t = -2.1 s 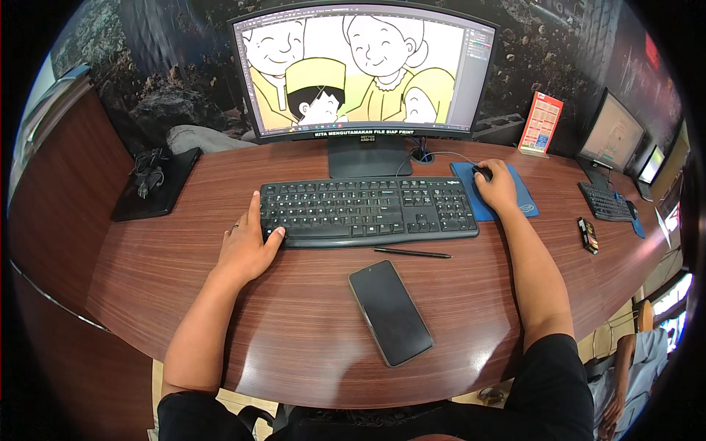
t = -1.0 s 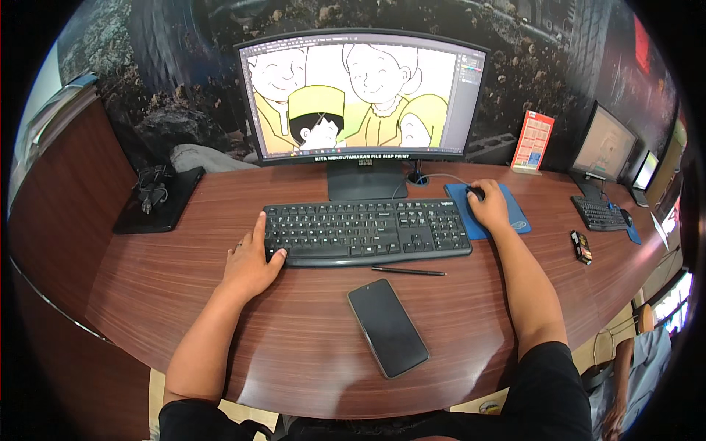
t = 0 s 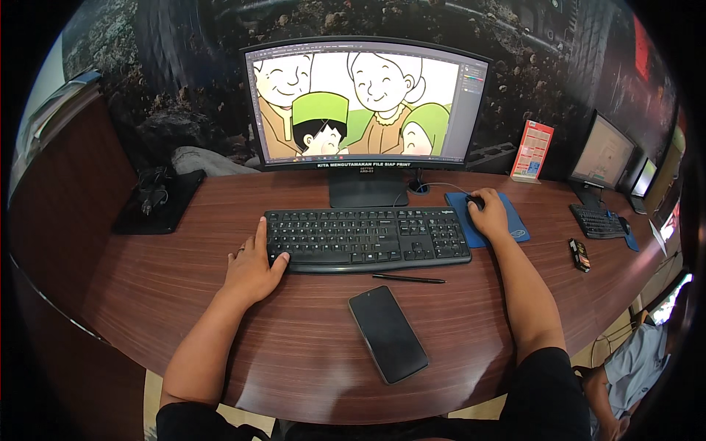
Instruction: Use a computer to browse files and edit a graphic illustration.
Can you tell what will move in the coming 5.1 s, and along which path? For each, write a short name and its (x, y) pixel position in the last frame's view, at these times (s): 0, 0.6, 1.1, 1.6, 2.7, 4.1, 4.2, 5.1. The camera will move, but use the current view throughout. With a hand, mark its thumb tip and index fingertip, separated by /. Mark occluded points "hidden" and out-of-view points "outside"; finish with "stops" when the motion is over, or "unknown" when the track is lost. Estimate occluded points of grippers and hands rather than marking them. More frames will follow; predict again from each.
black wired computer mouse: (477, 202) hidden hidden hidden (477, 202) (469, 215) (472, 214) (479, 201)
left hand: (283, 257)/(259, 219) (282, 257)/(257, 219) (282, 258)/(257, 219) (281, 257)/(257, 218) (281, 257)/(258, 218) (262, 254)/(255, 211) (259, 254)/(254, 212) (304, 275)/(313, 257)

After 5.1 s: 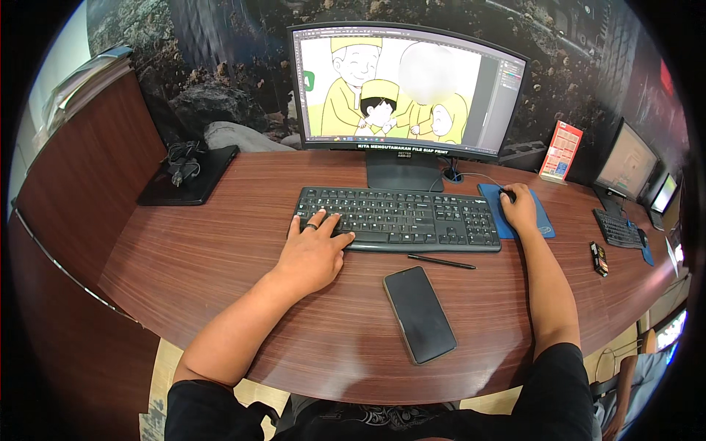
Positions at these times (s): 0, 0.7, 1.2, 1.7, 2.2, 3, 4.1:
black wired computer mouse: (509, 195) (507, 195) (507, 197) (497, 209) (497, 205) (501, 210) (510, 195)
left hand: (338, 252)/(348, 235) (338, 257)/(348, 234) (337, 254)/(348, 222) (331, 246)/(334, 207) (334, 247)/(339, 210) (329, 251)/(331, 211) (325, 219)/(294, 189)
right hand: (505, 196)/(506, 189) (503, 196)/(505, 189) (503, 197)/(504, 189) (490, 213)/(490, 213) (493, 212)/(489, 203) (498, 219)/(491, 211) (503, 195)/(506, 186)

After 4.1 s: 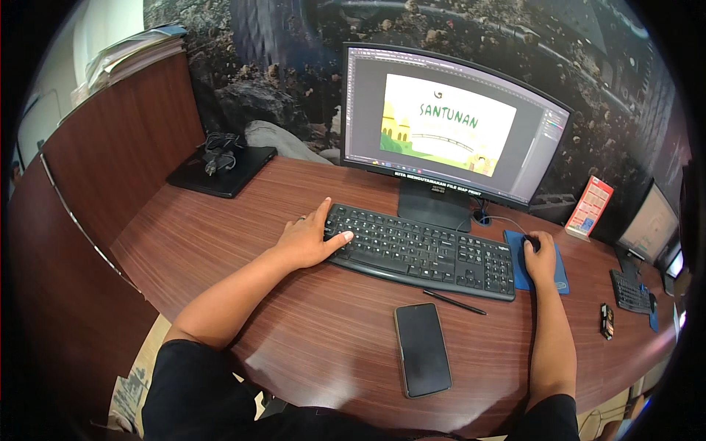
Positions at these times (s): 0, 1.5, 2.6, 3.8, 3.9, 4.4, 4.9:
left hand: (349, 238)/(324, 202) (348, 250)/(327, 207) (347, 265)/(325, 209) (346, 264)/(328, 210) unknown

